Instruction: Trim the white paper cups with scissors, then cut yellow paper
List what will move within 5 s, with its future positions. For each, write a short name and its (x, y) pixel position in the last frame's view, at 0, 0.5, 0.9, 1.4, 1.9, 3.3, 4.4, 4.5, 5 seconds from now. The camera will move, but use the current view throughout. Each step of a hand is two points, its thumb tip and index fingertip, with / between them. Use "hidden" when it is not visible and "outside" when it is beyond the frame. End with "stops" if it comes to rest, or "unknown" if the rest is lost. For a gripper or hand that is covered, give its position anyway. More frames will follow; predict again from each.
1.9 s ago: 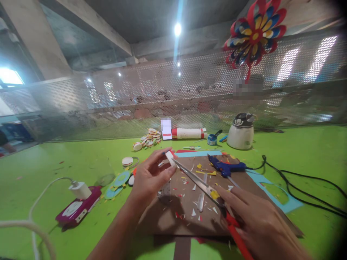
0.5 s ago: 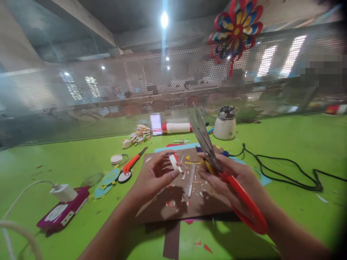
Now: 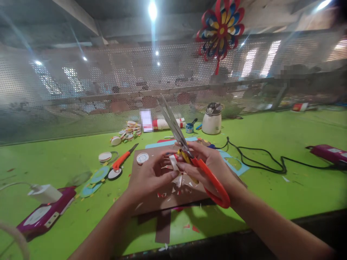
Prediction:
trimmed white paper cup base: (173, 164) (168, 161) (161, 158) (156, 162) (160, 162) (160, 167) stops
large scissors with red and yellow handles: (188, 154) (195, 149) (201, 158) (205, 157) (206, 156) (210, 158) (212, 161) stops
left hand: (180, 174)/(181, 154) (169, 164)/(172, 148) (163, 164)/(168, 144) (145, 150)/(165, 161) (153, 152)/(166, 159) (151, 155)/(171, 161) (153, 153)/(173, 166) stops
right hand: (179, 169)/(174, 147) (186, 157)/(180, 145) (195, 163)/(189, 152) (213, 157)/(201, 149) (214, 154)/(201, 146) (221, 154)/(206, 149) (223, 159)/(206, 154) (222, 161)/(208, 156) (220, 169)/(206, 159)

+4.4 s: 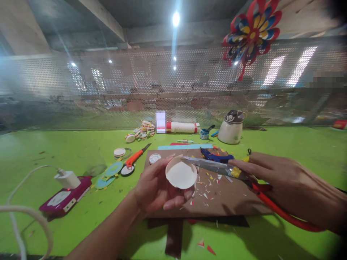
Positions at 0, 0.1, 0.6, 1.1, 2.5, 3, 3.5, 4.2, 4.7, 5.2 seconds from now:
right hand: (252, 173)/(230, 164) (249, 176)/(231, 167) (246, 184)/(229, 170) (242, 190)/(229, 174) (237, 201)/(220, 169) (238, 198)/(219, 167) (236, 198)/(218, 169) (237, 198)/(221, 165) (238, 195)/(224, 170) (240, 200)/(224, 170)

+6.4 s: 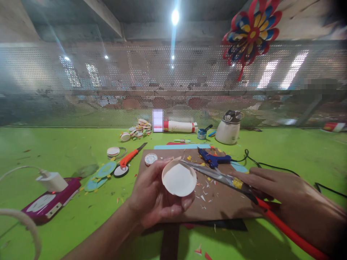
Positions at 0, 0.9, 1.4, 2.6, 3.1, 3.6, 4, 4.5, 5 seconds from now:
trimmed white paper cup base: (179, 178) (179, 178) (180, 180) (179, 178) (180, 174) (179, 159) (180, 159) (183, 162) (184, 160)
large scissors with red and yellow handles: (239, 185) (236, 182) (241, 186) (246, 179) (235, 179) (227, 179) (236, 193) (240, 197) (234, 194)
left hand: (174, 160)/(192, 174) (174, 159)/(192, 176) (174, 162)/(193, 180) (172, 158)/(194, 175) (170, 157)/(195, 173) (183, 167)/(183, 151) (187, 169)/(185, 150) (190, 173)/(186, 153) (191, 171)/(184, 151)
right hand: (241, 200)/(224, 173) (239, 206)/(223, 172) (247, 198)/(228, 177) (248, 197)/(235, 180) unknown

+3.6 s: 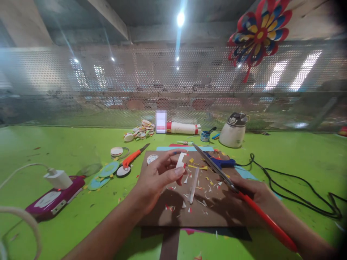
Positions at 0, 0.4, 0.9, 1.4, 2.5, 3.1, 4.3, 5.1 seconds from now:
trimmed white paper cup base: (181, 162) (182, 162) (185, 165) (186, 163) (179, 161) (182, 164) (182, 166) (187, 174)
large scissors with red and yellow handles: (230, 184) (240, 200) (244, 204) (238, 201) (232, 207) (234, 205) (232, 207) (243, 202)
left hand: (185, 171)/(186, 154) (188, 173)/(187, 153) (191, 177)/(188, 156) (193, 175)/(186, 155) (187, 174)/(179, 152) (189, 176)/(183, 157) (190, 178)/(185, 160) (193, 185)/(190, 167)
right hand: (227, 193)/(221, 187) (240, 210)/(226, 199) (249, 213)/(231, 193) (238, 209)/(225, 201) (249, 224)/(226, 195) (257, 222)/(228, 193) (260, 223)/(229, 195) (264, 209)/(238, 185)

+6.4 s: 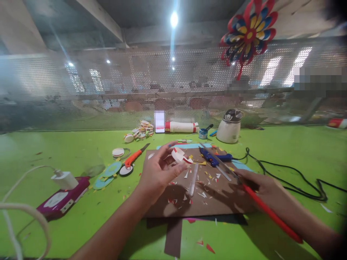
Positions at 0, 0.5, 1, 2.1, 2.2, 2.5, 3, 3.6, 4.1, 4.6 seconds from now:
trimmed white paper cup base: (181, 157) (174, 152) (175, 153) (183, 155) (183, 155) (187, 162) (212, 166) (235, 186) (232, 189) (227, 189)
large scissors with red and yellow handles: (232, 173) (221, 172) (222, 174) (221, 185) (215, 184) (216, 189) (218, 194) (219, 199) stops
left hand: (186, 164)/(178, 144) (181, 157)/(173, 140) (182, 160)/(174, 139) (180, 163)/(175, 138) (181, 162)/(179, 142) (188, 170)/(184, 148) (205, 165)/(205, 142) (225, 192)/(227, 156) (223, 200)/(221, 162) (221, 201)/(217, 156)
right hand: (231, 184)/(226, 178) (219, 179)/(216, 178) (221, 182)/(216, 179) (219, 191)/(210, 180) (219, 193)/(210, 183) (218, 196)/(212, 187) (213, 195)/(211, 184) (213, 194)/(209, 182) (213, 194)/(210, 184) (215, 191)/(213, 180)

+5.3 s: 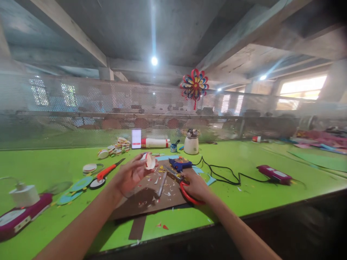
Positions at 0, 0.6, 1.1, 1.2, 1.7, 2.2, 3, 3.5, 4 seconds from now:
trimmed white paper cup base: (149, 161) (143, 161) (146, 162) (147, 162) (144, 161) (143, 163) (149, 167) (151, 168) (145, 164)
large scissors with red and yellow handles: (180, 180) (187, 180) stops
left hand: (147, 163)/(149, 153) (138, 158)/(146, 154) (139, 162)/(146, 150) (141, 164)/(147, 151) (137, 161)/(147, 153) (137, 158)/(150, 156) (144, 162)/(152, 159) (149, 169)/(154, 162) (142, 159)/(148, 161)
right hand: (181, 184)/(181, 177) (190, 180)/(188, 173) (143, 175)/(145, 155) (142, 174)/(146, 156) (156, 177)/(149, 155) (163, 166)/(158, 162) (153, 168)/(149, 165) (155, 172)/(152, 165) (157, 167)/(158, 169)

